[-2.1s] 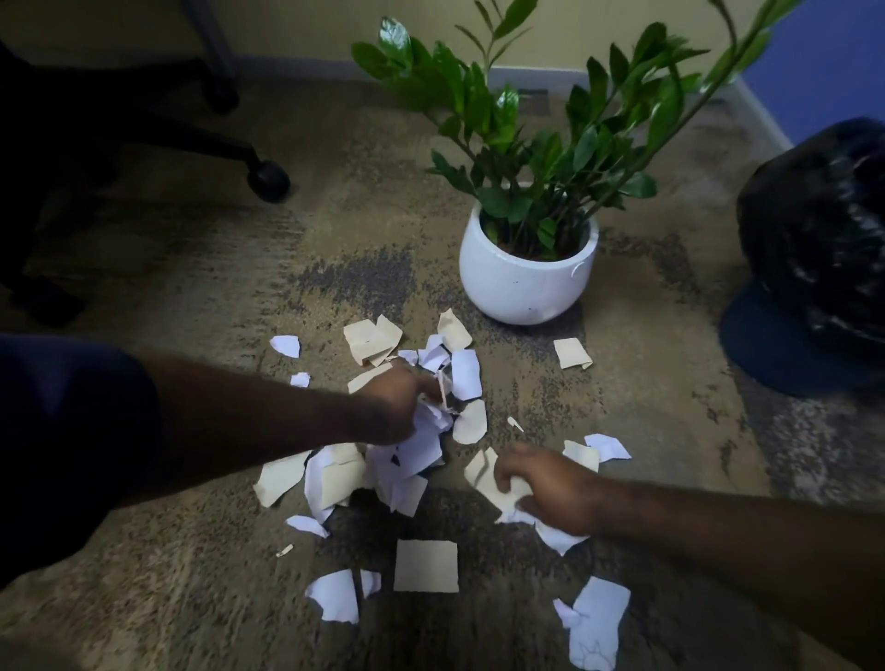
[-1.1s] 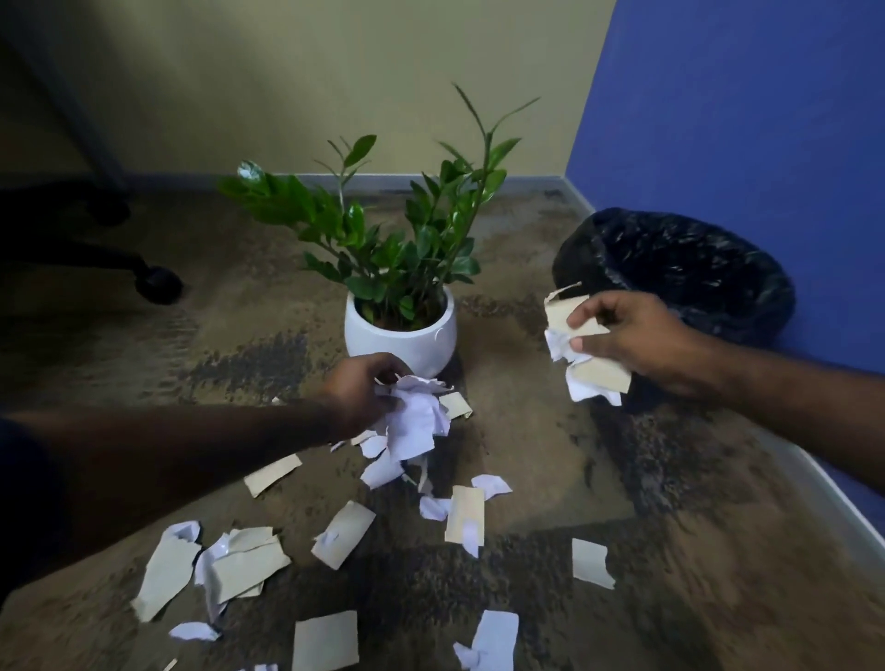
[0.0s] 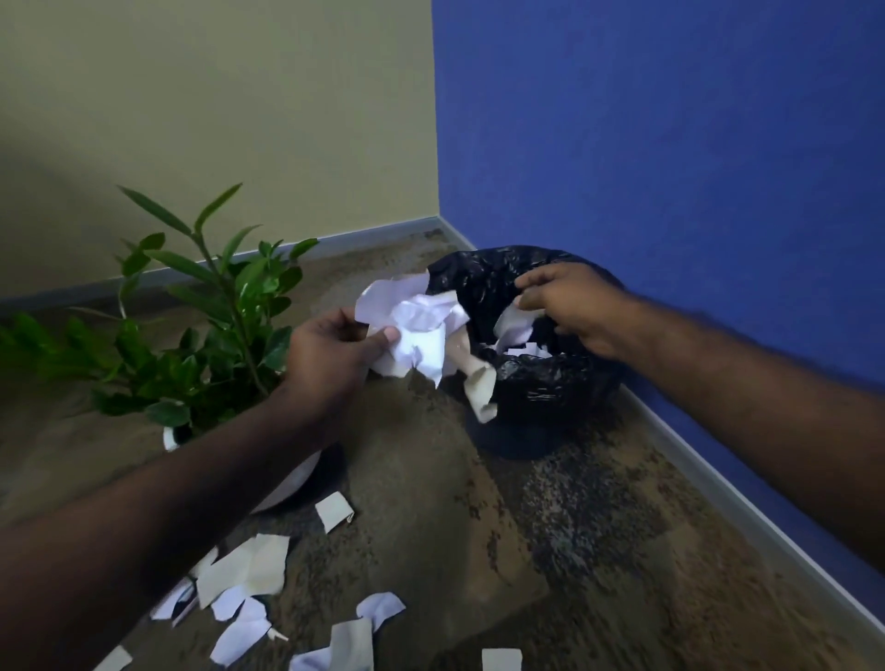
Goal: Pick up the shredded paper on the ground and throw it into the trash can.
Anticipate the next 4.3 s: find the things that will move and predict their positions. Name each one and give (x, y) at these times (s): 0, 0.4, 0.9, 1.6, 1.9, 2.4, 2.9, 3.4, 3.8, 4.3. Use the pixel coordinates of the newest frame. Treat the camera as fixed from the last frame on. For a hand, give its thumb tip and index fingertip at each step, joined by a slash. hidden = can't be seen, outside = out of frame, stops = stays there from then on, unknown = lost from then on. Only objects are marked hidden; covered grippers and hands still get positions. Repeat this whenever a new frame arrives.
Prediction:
bunch of crumpled white paper scraps: (415, 327) (485, 266) (524, 341) hidden hidden hidden hidden hidden hidden hidden
small bunch of white paper scraps: (174, 599) (174, 599) (174, 599) (174, 599) (173, 595) (171, 588) (210, 572) (222, 573) (235, 560) (304, 503)
small bunch of cream paper scraps: (246, 569) (246, 569) (246, 569) (246, 569) (246, 569) (246, 569) (245, 581) (292, 621) (324, 517) (371, 426)
left hand: (395, 331)/(388, 323) (463, 281)/(452, 276) (514, 280)/(501, 270) (346, 456)/(341, 443) (202, 620)/(181, 579) (178, 614)/(143, 534) (209, 614)/(231, 526) (190, 575)/(214, 561) (222, 558)/(233, 519) (296, 508)/(295, 502)
right hand: (517, 295)/(513, 284) (510, 292)/(496, 281) (558, 296)/(554, 264) (415, 353)/(396, 351) (375, 458)/(358, 466) (287, 572)/(288, 522) (227, 641)/(227, 538) (287, 594)/(281, 596) (325, 543)/(333, 515) (360, 457)/(375, 445)

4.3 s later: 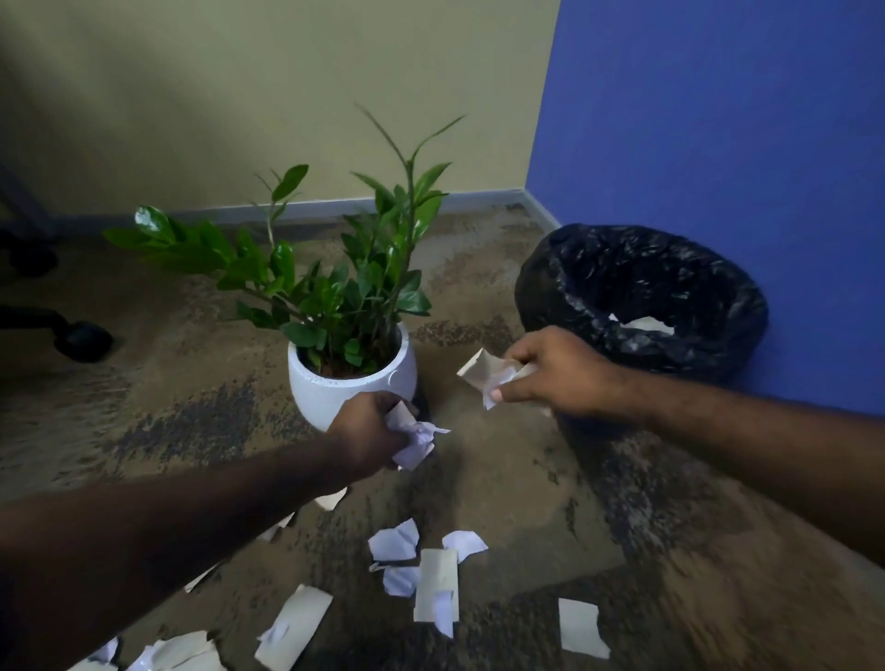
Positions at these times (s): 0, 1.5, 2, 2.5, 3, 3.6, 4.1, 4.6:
small bunch of white paper scraps: (413, 434) (629, 318) hidden hidden hidden hidden hidden hidden
small bunch of cream paper scraps: (494, 374) (681, 324) hidden hidden hidden hidden hidden hidden
left hand: (411, 437)/(411, 431) (658, 278)/(632, 238) (442, 408)/(469, 402) (289, 573)/(311, 488) (278, 589)/(289, 519) (291, 554)/(313, 465) (325, 553)/(339, 463) (332, 576)/(350, 476)
right hand: (490, 399)/(504, 391) (712, 284)/(720, 266) (607, 332)/(610, 330) (548, 526)/(523, 475) (476, 569)/(440, 519) (396, 488)/(396, 431) (387, 550)/(366, 504) (436, 632)/(386, 521)

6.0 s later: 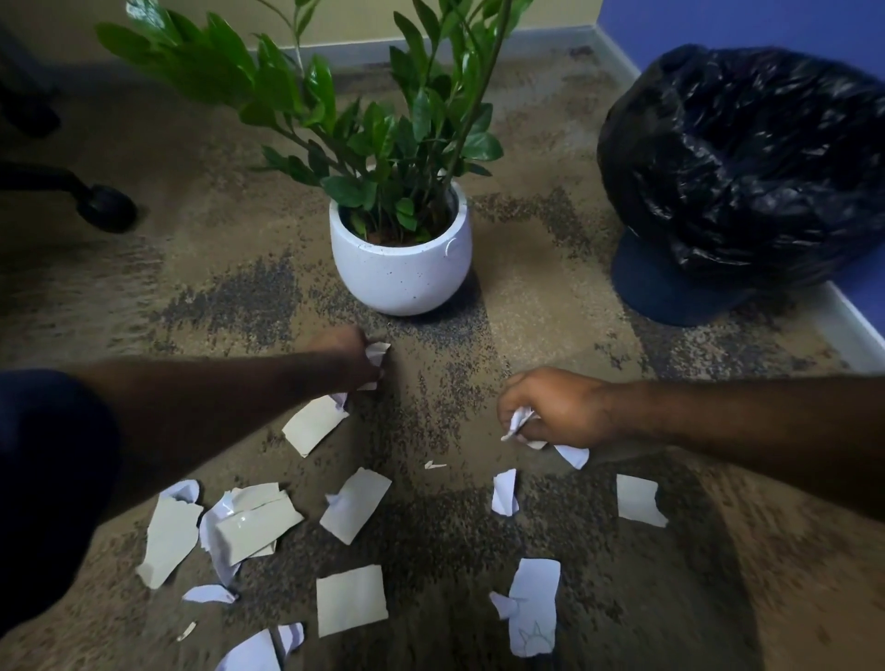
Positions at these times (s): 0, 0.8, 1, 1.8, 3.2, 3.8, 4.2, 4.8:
bunch of torn cream paper scraps: (375, 360) (377, 498) (373, 504) (466, 336) (808, 163) hidden hidden hidden
stack of cream and white paper scraps: (530, 427) (527, 503) (524, 509) (707, 195) (872, 165) hidden hidden hidden
left hand: (386, 360)/(367, 359) (376, 495)/(389, 482) (379, 493)/(395, 486) (475, 326)/(481, 315) outside/(878, 94) (443, 294)/(446, 280) (280, 379)/(281, 359) (186, 534)/(147, 500)
right hand: (523, 430)/(514, 432) (541, 499)/(527, 507) (536, 506)/(522, 512) (673, 188)/(685, 178) outside (576, 306)/(580, 314) (365, 453)/(368, 452) (232, 515)/(221, 458)

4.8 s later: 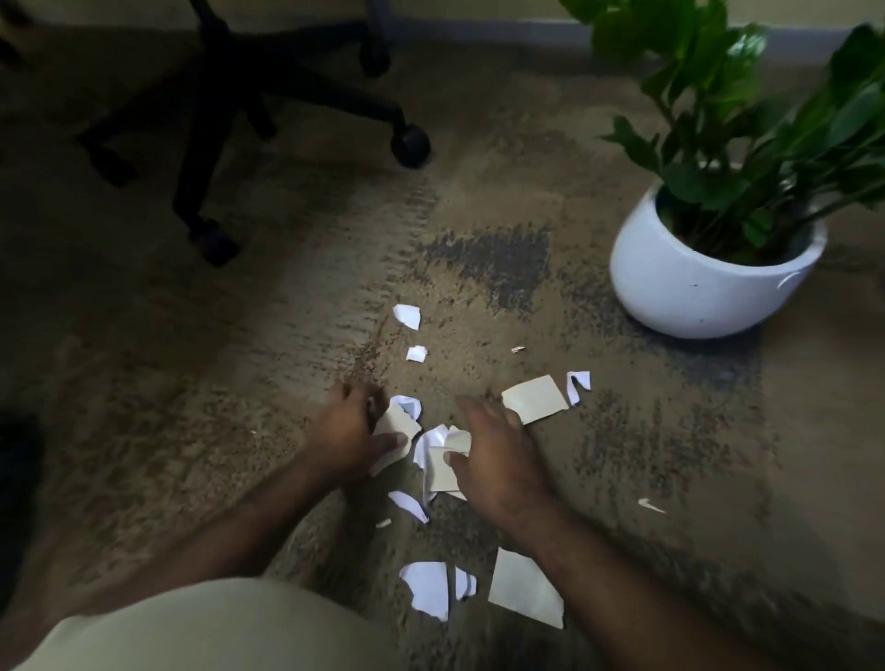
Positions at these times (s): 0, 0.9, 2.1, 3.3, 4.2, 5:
torn cream paper with white scraps: (396, 432) (414, 342) (434, 386) outside outside hidden
stack of torn cream paper pieces: (448, 463) (499, 440) (536, 440) outside outside outside
left hand: (401, 443)/(381, 399) (419, 349)/(404, 341) (437, 381)/(435, 382) outside outside outside
right hand: (448, 448)/(454, 395) (480, 431)/(485, 426) (539, 432)/(532, 427) outside outside outside

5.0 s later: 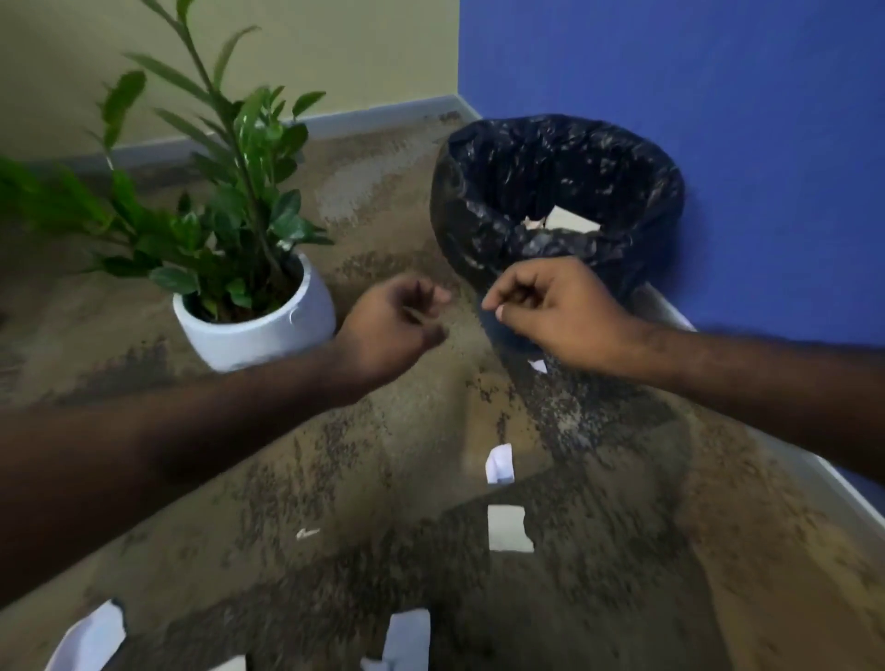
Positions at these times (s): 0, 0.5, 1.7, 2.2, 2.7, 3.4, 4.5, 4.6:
white paper scrap with pen scribble: (405, 642) outside (355, 551) (305, 547) (312, 536) (368, 432) (485, 142) (518, 136)
notched cream paper scrap: (509, 528) (509, 528) (511, 533) (516, 521) (498, 463) (541, 381) (549, 156) (577, 145)
left hand: (443, 328)/(447, 303) outside/(440, 604) (367, 552)/(361, 529) (307, 530)/(308, 510) (301, 526)/(301, 517) (371, 423)/(361, 419) (482, 141)/(480, 155) (511, 139)/(511, 152)
right hand: (499, 309)/(487, 309) (520, 479)/(502, 479) (502, 548)/(507, 524) (505, 527)/(498, 502) (503, 470)/(498, 466) (534, 375)/(541, 365) (540, 137)/(538, 139) (572, 128)/(572, 129)

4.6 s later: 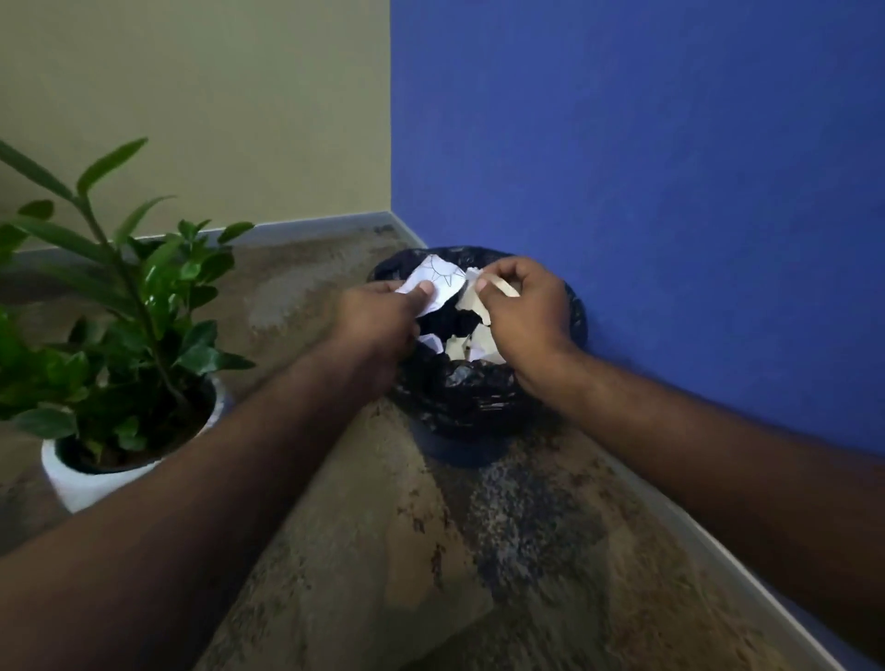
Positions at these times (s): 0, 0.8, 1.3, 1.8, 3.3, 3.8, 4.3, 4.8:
white paper scrap with pen scribble: (434, 282) (458, 348) (458, 348) hidden hidden hidden hidden hidden
notched cream paper scrap: (487, 293) (488, 345) (488, 345) hidden hidden hidden hidden hidden
left hand: (428, 285)/(429, 296) (475, 298)/(457, 277) (452, 315)/(450, 303) (346, 353)/(345, 344) outside outside outside outside
right hand: (482, 278)/(481, 281) (517, 309)/(508, 293) (493, 306)/(486, 310) (409, 317)/(402, 328) outside outside outside outside

